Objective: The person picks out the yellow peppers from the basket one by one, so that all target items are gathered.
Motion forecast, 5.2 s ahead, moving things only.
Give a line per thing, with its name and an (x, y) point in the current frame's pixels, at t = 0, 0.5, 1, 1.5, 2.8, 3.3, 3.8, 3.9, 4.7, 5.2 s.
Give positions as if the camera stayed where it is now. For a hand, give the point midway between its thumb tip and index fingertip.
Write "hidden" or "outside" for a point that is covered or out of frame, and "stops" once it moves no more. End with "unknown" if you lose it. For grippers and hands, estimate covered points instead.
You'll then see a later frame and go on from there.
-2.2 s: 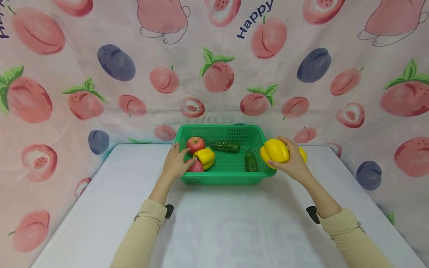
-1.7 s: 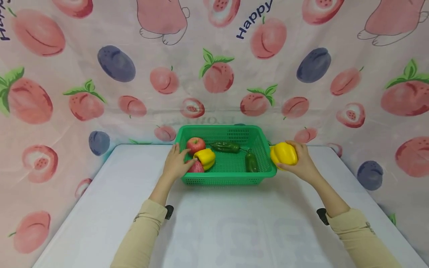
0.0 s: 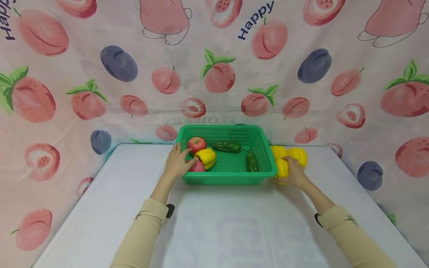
right hand: (280, 169) (279, 173) (279, 173) (279, 174) (279, 152) (267, 145) (251, 144) (247, 146) (225, 145) (215, 151)

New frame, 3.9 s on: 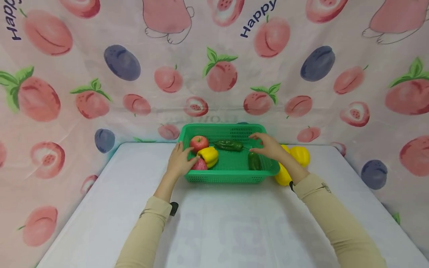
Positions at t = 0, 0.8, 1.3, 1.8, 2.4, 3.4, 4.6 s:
yellow bell pepper: (208, 156) (208, 156) (208, 156) (208, 156) (208, 157) (211, 158) (218, 149)
right hand: (249, 144) (228, 144) (217, 150) (210, 151) (209, 155) (209, 157) (219, 148)

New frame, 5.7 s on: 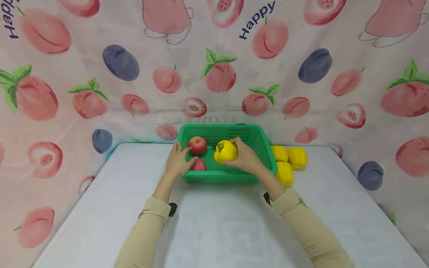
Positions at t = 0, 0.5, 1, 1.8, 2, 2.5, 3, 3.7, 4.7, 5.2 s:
yellow bell pepper: (226, 152) (231, 154) (244, 157) (269, 158) (274, 158) (287, 160) (299, 166) (307, 170) (304, 174) (303, 175)
right hand: (227, 152) (232, 155) (243, 154) (270, 150) (276, 149) (289, 152) (301, 155) (310, 160) (307, 164) (305, 165)

